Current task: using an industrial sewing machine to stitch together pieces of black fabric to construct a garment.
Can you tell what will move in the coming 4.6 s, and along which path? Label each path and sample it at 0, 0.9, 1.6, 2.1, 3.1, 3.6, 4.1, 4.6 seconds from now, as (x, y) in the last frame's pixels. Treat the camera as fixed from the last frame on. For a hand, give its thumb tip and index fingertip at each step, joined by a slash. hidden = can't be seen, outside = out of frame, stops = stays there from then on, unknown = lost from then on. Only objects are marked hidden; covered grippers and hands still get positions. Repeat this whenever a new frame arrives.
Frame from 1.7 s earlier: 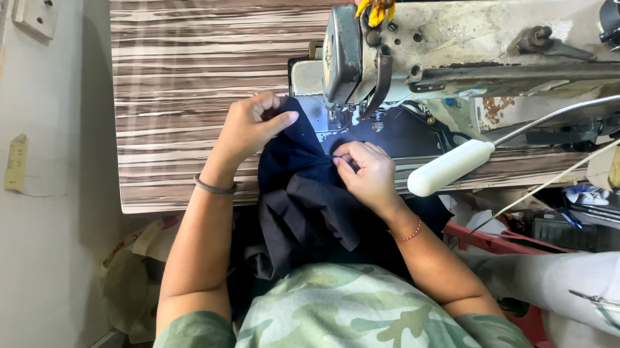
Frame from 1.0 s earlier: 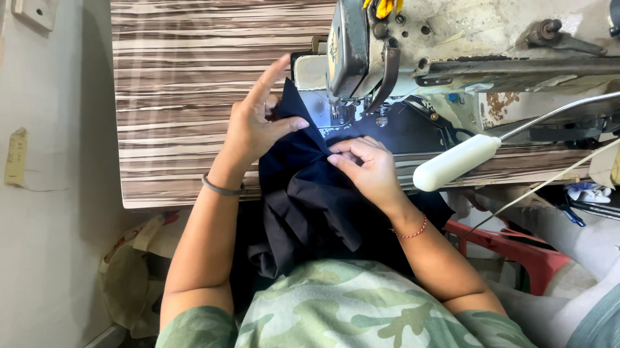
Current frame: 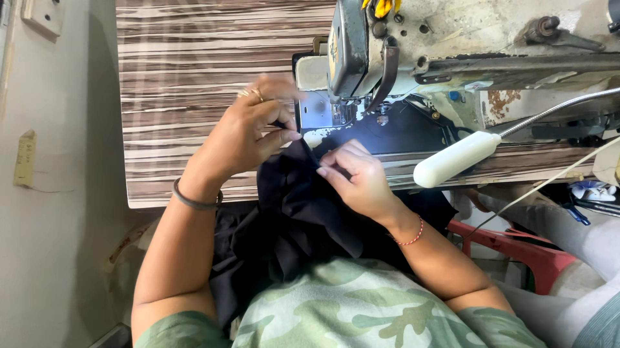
black fabric garment piece: (302, 208) (311, 207) (315, 209) (319, 210) (321, 213) (304, 224) (304, 229) (314, 228)
left hand: (303, 133)/(292, 128) (306, 151)/(298, 155) (303, 159)/(297, 156) (308, 163)/(302, 165) (309, 163)/(307, 163) (304, 158)/(298, 160) (303, 157)/(304, 161) (298, 164)/(298, 169)
right hand: (321, 165)/(322, 168) (355, 162)/(351, 157) (361, 162)/(357, 154) (371, 154)/(366, 155) (379, 150)/(377, 148) (356, 215)/(353, 215) (348, 222)/(342, 224) (363, 189)/(363, 190)

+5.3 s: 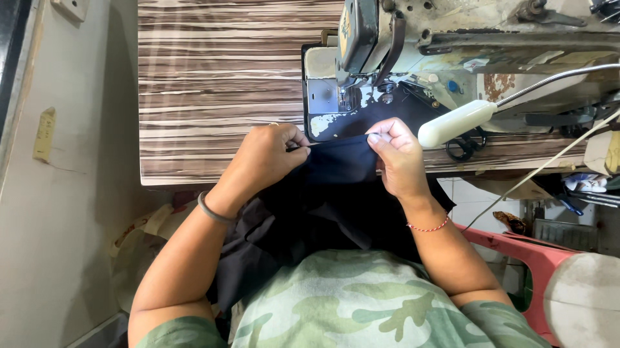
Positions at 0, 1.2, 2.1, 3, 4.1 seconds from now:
black fabric garment piece: (325, 203) (325, 177) (328, 166) (333, 184) (335, 176)
left hand: (307, 152)/(304, 150) (321, 108)/(320, 109) (314, 95)/(305, 45) (349, 153)/(333, 118) (351, 155)/(337, 116)
right hand: (372, 136)/(372, 134) (349, 127)/(337, 115) (347, 133)/(338, 111) (352, 135)/(338, 113) (344, 99)/(351, 100)

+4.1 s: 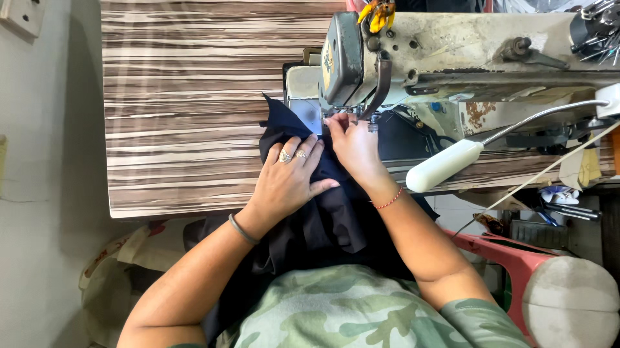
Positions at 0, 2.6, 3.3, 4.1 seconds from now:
black fabric garment piece: (320, 203) (329, 195) (335, 195) (338, 198)
left hand: (336, 184)/(320, 144) (344, 163)/(327, 128) (344, 137)/(345, 121) (344, 129)/(349, 121)
right hand: (327, 122)/(334, 123) (520, 157)/(522, 155) (338, 115)/(341, 119) (347, 120)/(350, 118)

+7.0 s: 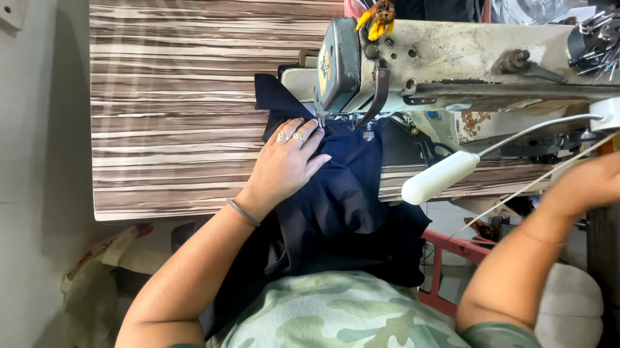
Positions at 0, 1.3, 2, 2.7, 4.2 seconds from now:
black fabric garment piece: (325, 193) (275, 121) (238, 112) stops
left hand: (329, 156)/(321, 131) (267, 93)/(265, 74) (317, 162)/(314, 139) (315, 151)/(317, 123) (319, 158)/(321, 130)
right hand: (614, 159)/(605, 139) (326, 160)/(329, 141) (327, 160)/(325, 151) (345, 110)/(350, 98) (328, 129)/(334, 125)

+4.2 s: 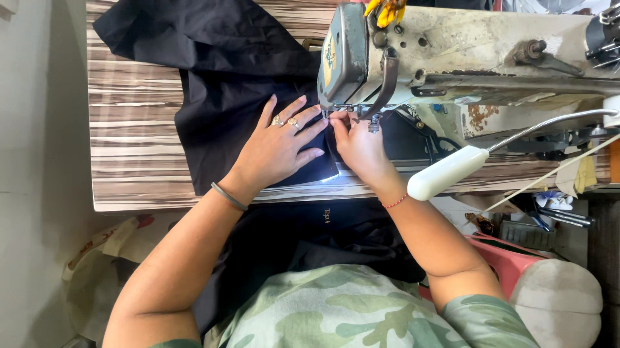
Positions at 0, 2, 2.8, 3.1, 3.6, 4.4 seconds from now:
left hand: (321, 153)/(324, 124) (320, 155)/(326, 131) (321, 162)/(322, 143) (318, 158)/(322, 143) (318, 158)/(323, 138) (325, 192)/(331, 161)
right hand: (331, 123)/(337, 119) (619, 163)/(604, 171) (335, 133)/(342, 133) (343, 102)/(349, 101) (330, 168)/(332, 166) (335, 172)/(333, 171)

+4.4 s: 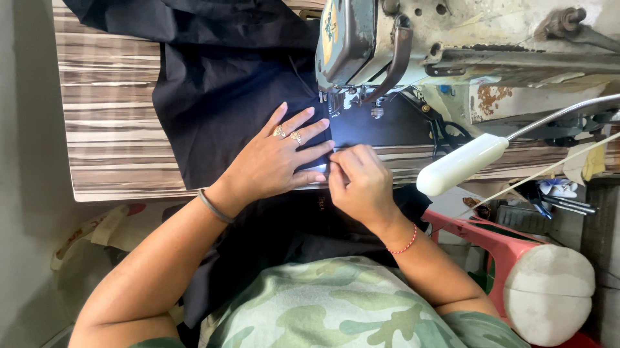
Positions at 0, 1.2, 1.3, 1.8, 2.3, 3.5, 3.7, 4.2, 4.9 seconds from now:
black fabric garment piece: (232, 87) (231, 83) (232, 84) (234, 73) (235, 64) (239, 65) (240, 64) (242, 52) (241, 44)
left hand: (325, 180)/(331, 146) (322, 182)/(325, 148) (321, 181)/(324, 148) (319, 166)/(324, 137) (313, 138)/(322, 122) (325, 158)/(326, 131) (318, 151)/(322, 135) (300, 125)/(320, 121) (301, 102)/(318, 102)
right hand: (335, 158)/(333, 157) (348, 118)/(326, 115) (348, 118)/(326, 117) (346, 115)/(326, 112) (340, 130)/(327, 126) (339, 140)/(332, 142) (343, 140)/(328, 140) (344, 131)/(326, 124) (342, 126)/(325, 111)

